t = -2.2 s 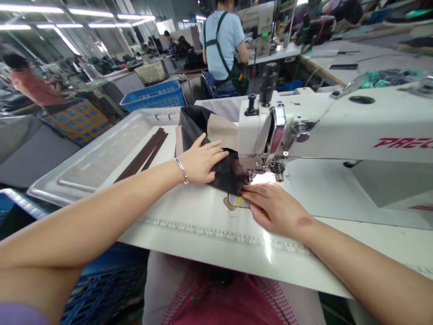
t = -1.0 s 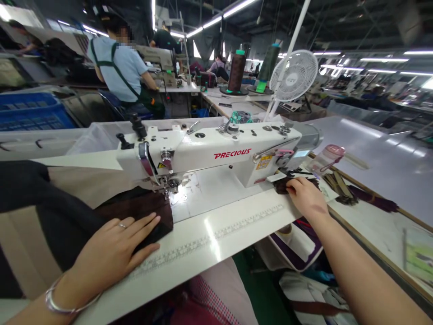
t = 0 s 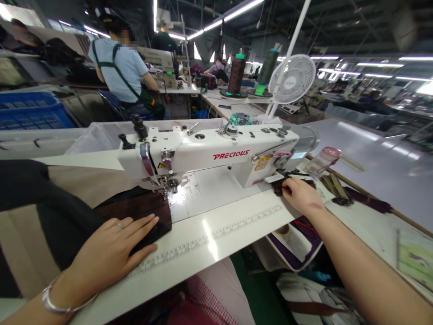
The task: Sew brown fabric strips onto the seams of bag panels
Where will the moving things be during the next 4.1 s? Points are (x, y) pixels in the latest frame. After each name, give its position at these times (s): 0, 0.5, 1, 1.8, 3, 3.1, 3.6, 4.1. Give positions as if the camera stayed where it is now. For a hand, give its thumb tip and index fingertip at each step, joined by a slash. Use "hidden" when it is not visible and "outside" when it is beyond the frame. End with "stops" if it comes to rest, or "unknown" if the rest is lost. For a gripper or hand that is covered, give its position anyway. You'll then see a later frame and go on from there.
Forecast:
black and beige bag panel: (60, 217) (108, 216) (108, 214) (42, 214) (80, 208) stops
short brown fabric tab: hidden (239, 195) (178, 229) (158, 212) (159, 209) (159, 210) (161, 212) (164, 214)
left hand: (154, 247)/(160, 219) (166, 237)/(178, 224) (167, 245)/(166, 254) (136, 222)/(149, 214) (153, 207)/(159, 208) (155, 204)/(161, 205) (160, 206)/(163, 206) (159, 209)/(165, 207)
right hand: (285, 189)/(283, 189) (234, 227)/(224, 219) (170, 244)/(177, 227) (169, 223)/(168, 225) (173, 219)/(161, 220) (173, 219)/(162, 220) (176, 218)/(166, 211) (179, 215)/(171, 209)

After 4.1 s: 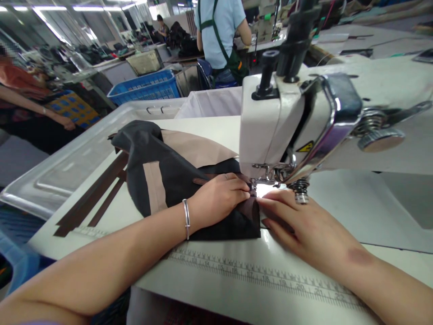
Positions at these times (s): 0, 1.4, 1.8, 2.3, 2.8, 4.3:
black and beige bag panel: (180, 176) (181, 170) (178, 170) (179, 175) (191, 183) hidden
left hand: (245, 198)/(251, 197) (247, 194)/(254, 196) (246, 192)/(251, 194) (244, 194)/(253, 194) (149, 134)/(147, 125) unknown
right hand: (271, 219)/(259, 204) (267, 216)/(258, 194) (268, 216)/(258, 194) (266, 214)/(257, 198) (264, 210)/(257, 195) unknown

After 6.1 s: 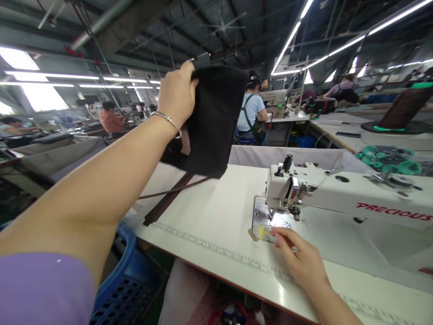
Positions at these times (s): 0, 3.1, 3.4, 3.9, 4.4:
black and brown zippered bag panel: hidden (220, 251) (238, 274) (248, 280) (245, 281)
left hand: (199, 87)/(195, 83) (207, 309)/(226, 284) (229, 239)/(232, 227) (239, 241)/(237, 221) (238, 240)/(239, 221)

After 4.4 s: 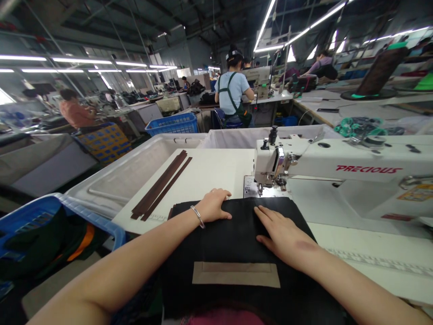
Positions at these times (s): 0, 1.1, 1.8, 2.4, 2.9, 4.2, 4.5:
black and brown zippered bag panel: (240, 253) (259, 255) (265, 264) (259, 253) (285, 244) hidden (290, 228)
long brown fabric strip: (168, 187) (168, 187) (168, 187) (168, 187) (168, 187) (170, 186) (194, 195)
left hand: (231, 218)/(230, 201) (266, 242)/(267, 212) (293, 221)/(292, 218) (250, 238)/(255, 216) (260, 228)/(262, 208) (178, 182)/(176, 183) (200, 181)/(197, 186)
right hand: (263, 235)/(256, 209) (349, 300)/(347, 292) outside/(298, 283) (270, 230)/(270, 210) (298, 225)/(294, 204) unknown

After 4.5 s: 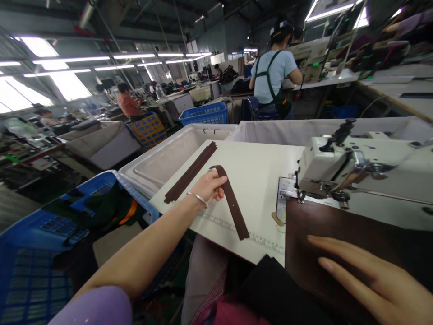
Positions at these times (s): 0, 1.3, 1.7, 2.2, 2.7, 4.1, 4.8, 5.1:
black and brown zippered bag panel: (345, 257) (376, 283) (373, 273) (374, 281) (371, 286) outside outside outside
long brown fabric strip: (231, 200) (302, 249) (300, 248) (302, 245) (303, 247) (299, 287) (307, 296) (304, 295)
left hand: (230, 177)/(226, 182) (294, 234)/(307, 227) (292, 232)/(303, 224) (295, 229)/(306, 221) (297, 226)/(307, 219) outside outside (300, 283)/(312, 275)
right hand: (323, 267)/(312, 245) (314, 242)/(308, 215) (314, 241)/(309, 215) (315, 238)/(311, 212) (315, 234)/(312, 210) unknown

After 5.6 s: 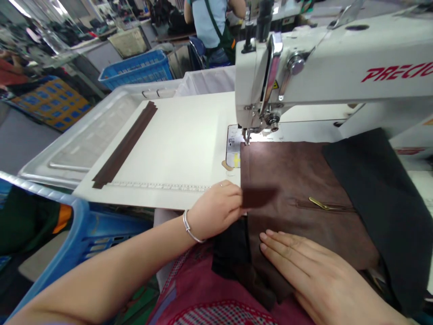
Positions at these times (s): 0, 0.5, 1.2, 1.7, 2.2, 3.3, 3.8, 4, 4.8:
black and brown zippered bag panel: (315, 212) (312, 199) (305, 181) (296, 175) (290, 196) (269, 181) (259, 186) (260, 181) (263, 182)
long brown fabric strip: (249, 194) (249, 212) (255, 202) (252, 178) (243, 179) (222, 145) (232, 133) (240, 151) (245, 161)
left hand: (248, 209)/(254, 203) (244, 209)/(255, 198) (245, 172)/(253, 165) (242, 161)/(251, 154) (223, 237)/(219, 214) (250, 183)/(259, 170) (236, 178)/(236, 140) (239, 175)/(236, 136) (249, 166)/(237, 180)
right hand: (300, 276)/(263, 253) (289, 257)/(263, 242) (280, 212)/(261, 198) (272, 189)/(258, 180) (271, 194)/(256, 183) (255, 195)/(251, 193) (257, 196)/(244, 184) (257, 196)/(245, 186) (260, 200)/(252, 193)

